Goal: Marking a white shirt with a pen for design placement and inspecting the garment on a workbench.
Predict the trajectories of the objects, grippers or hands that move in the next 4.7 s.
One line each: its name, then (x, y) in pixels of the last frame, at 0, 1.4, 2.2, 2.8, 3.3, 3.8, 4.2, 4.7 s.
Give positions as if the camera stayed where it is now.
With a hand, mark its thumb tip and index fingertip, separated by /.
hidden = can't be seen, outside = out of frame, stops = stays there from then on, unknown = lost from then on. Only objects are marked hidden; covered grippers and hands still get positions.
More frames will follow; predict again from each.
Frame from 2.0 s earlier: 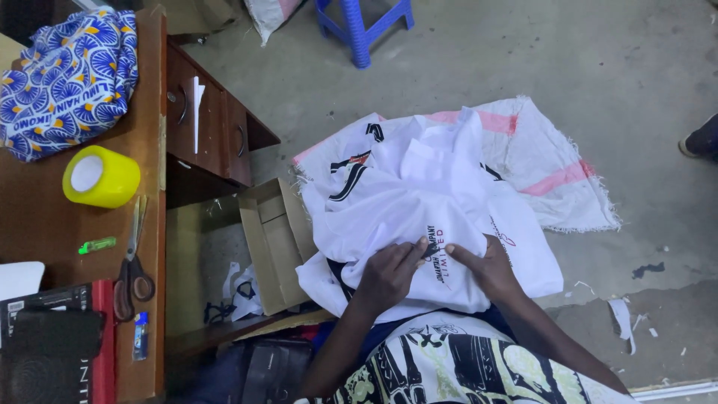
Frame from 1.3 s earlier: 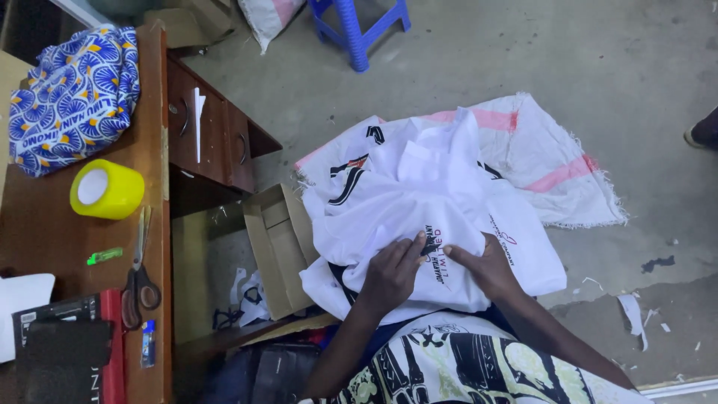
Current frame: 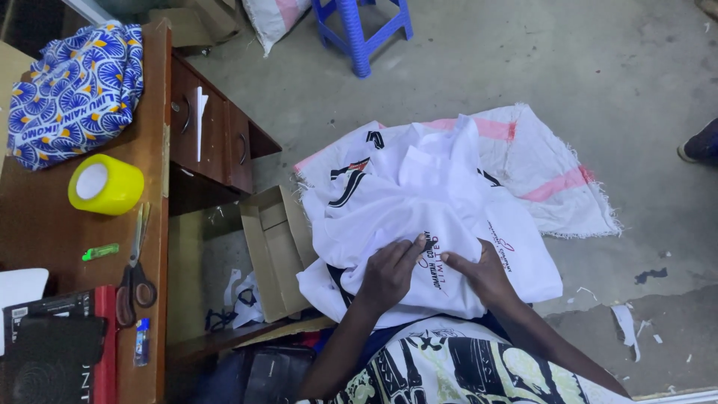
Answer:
white polo shirt with logo: (406, 222) (457, 284) (429, 299) stops
white polo shirt with logo: (366, 156) (395, 165) (463, 102) (434, 220) (436, 213) (426, 217) (411, 209) (412, 202)
small dark pen-like thread snips: (422, 250) (375, 150) (388, 203) (410, 292) (382, 222) (358, 320) (340, 286) (408, 245)
left hand: (420, 254)/(427, 234) (394, 154)/(394, 155) (438, 219)/(449, 219) (421, 292)/(432, 278) (393, 217)/(396, 198) (385, 310)/(389, 318) (350, 274)/(341, 243) (411, 253)/(412, 226)
right hand: (426, 254)/(440, 256) (423, 222)/(403, 209) (547, 147)/(474, 142) (512, 266)/(503, 236) (497, 261)/(471, 231) (486, 219)/(485, 186) (474, 247)/(460, 214) (456, 209)/(460, 207)

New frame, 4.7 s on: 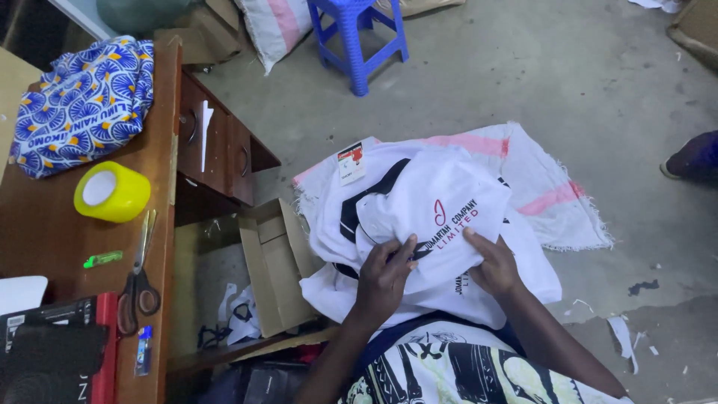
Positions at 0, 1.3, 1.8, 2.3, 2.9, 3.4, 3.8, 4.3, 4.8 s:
small dark pen-like thread snips: (411, 255) (412, 261) (413, 260) (412, 260) (414, 262) (415, 262) (411, 258) (410, 255) (418, 274)
left hand: (414, 262)/(415, 235) (416, 266)/(426, 246) (416, 265)/(425, 246) (414, 265)/(424, 245) (415, 270)/(424, 246) (412, 267)/(425, 245) (413, 267)/(420, 243) (406, 262)/(420, 242) (417, 255)/(432, 247)
right hand: (456, 219)/(459, 218) (459, 247)/(466, 229) (458, 244)/(465, 235) (444, 239)/(452, 235) (442, 246)/(449, 242) (438, 254)/(444, 248) (437, 258)/(443, 252) (436, 262)/(441, 257) (441, 265)/(444, 258)

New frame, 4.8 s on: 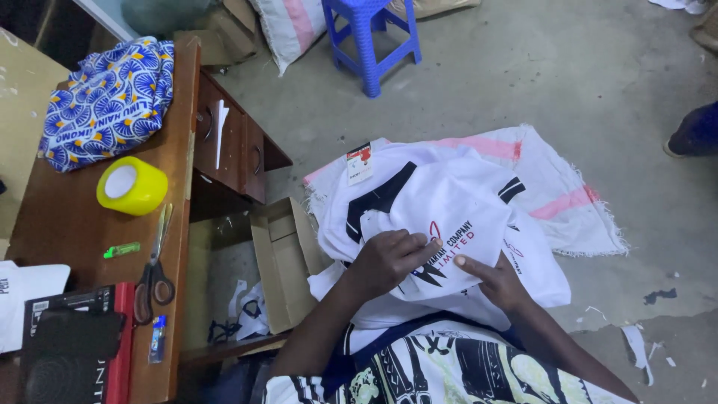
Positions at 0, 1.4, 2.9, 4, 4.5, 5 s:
white polo shirt with logo: (420, 215) (426, 229) (417, 220) stops
small dark pen-like thread snips: (425, 270) (374, 245) (418, 268) (421, 264) (425, 259) (419, 252)
left hand: (425, 251)/(440, 244) (393, 247)/(392, 241) (424, 276)/(410, 256) (417, 269)/(420, 250) (419, 265)/(431, 247) (417, 259)/(428, 243)
right hand: (448, 262)/(452, 256) (477, 280)/(464, 270) (451, 286)/(448, 273) (467, 282)/(468, 265) (469, 259)/(466, 247) (459, 256)/(457, 241)

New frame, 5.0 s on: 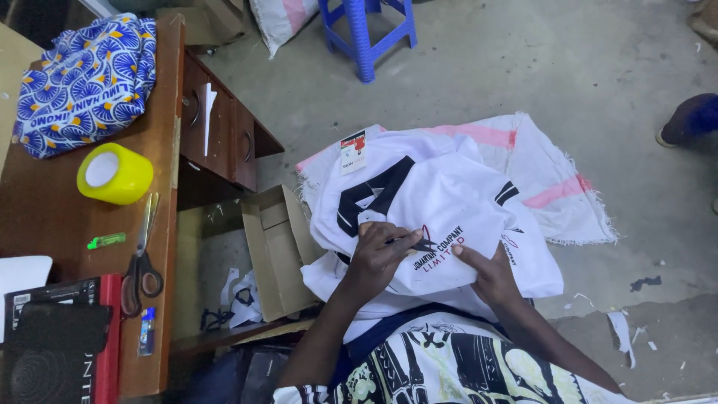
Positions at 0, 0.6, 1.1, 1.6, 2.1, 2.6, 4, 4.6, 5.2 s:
small dark pen-like thread snips: (413, 242) (421, 244) (413, 242) (422, 254) (422, 251) (422, 251) stops
left hand: (411, 250)/(423, 234) (412, 248)/(425, 236) (414, 250)/(415, 230) (419, 260)/(422, 245) stops
right hand: (454, 247)/(452, 231) (458, 242)/(454, 227) (440, 229)/(449, 231) (440, 218)/(458, 223) (443, 223)/(450, 228) (438, 219)/(447, 223) (442, 222)/(447, 225) (430, 219)/(448, 222) (435, 222)/(442, 215)

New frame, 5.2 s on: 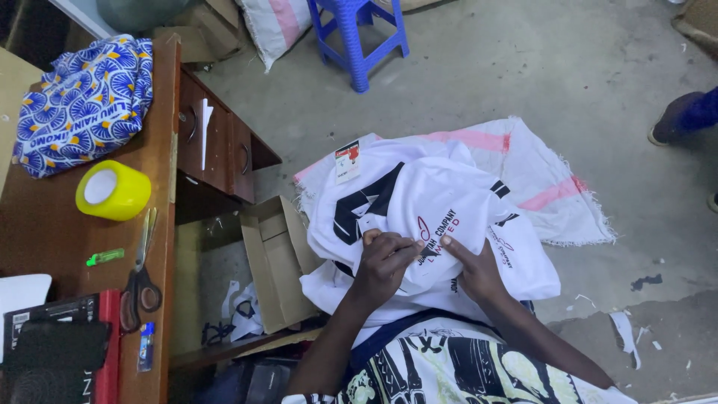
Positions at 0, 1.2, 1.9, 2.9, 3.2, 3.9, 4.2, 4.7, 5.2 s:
left hand: (419, 255)/(423, 250) (424, 257)/(426, 246) (422, 254)/(424, 239) stops
right hand: (430, 227)/(437, 220) (444, 231)/(448, 249) (444, 236)/(446, 253) (439, 237)/(438, 254) (444, 241)/(444, 258) (455, 241)/(452, 252) (451, 240)/(449, 256) (451, 244)/(444, 255) (450, 241)/(441, 243)

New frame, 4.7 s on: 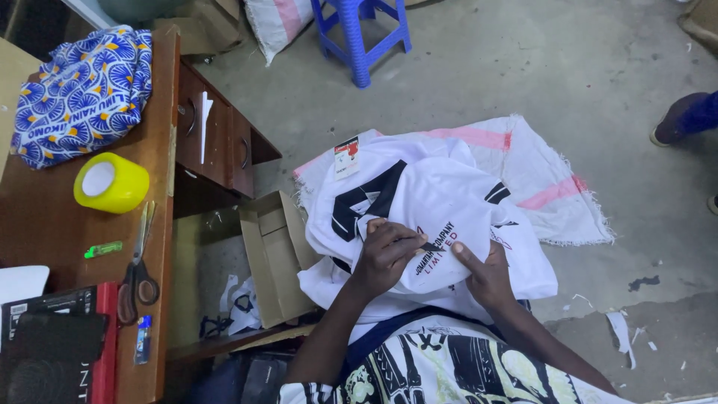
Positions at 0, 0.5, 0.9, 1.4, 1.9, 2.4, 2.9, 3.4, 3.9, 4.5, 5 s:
small dark pen-like thread snips: (424, 246) (427, 240) (427, 239) (432, 242) (432, 239) (431, 240) (434, 241) (424, 269) (406, 269) (407, 245) (329, 240)
left hand: (421, 250)/(425, 242) (422, 243)/(427, 237) (424, 243)/(427, 235) (431, 250)/(436, 234) (432, 246)/(434, 232) (430, 246)/(434, 230) (431, 244)/(438, 233) (446, 289)/(447, 252) (420, 267)/(429, 248) (418, 245)/(419, 226) (316, 224)/(340, 242)
right hand: (450, 241)/(443, 253) (448, 238)/(440, 241) (451, 240)/(443, 239) (460, 229)/(458, 232) (458, 233)/(458, 233) (461, 237)/(464, 239) (457, 237)/(459, 238) (469, 234)/(456, 238) (469, 228)/(462, 246) (452, 250)/(458, 238) (459, 269)/(468, 243)

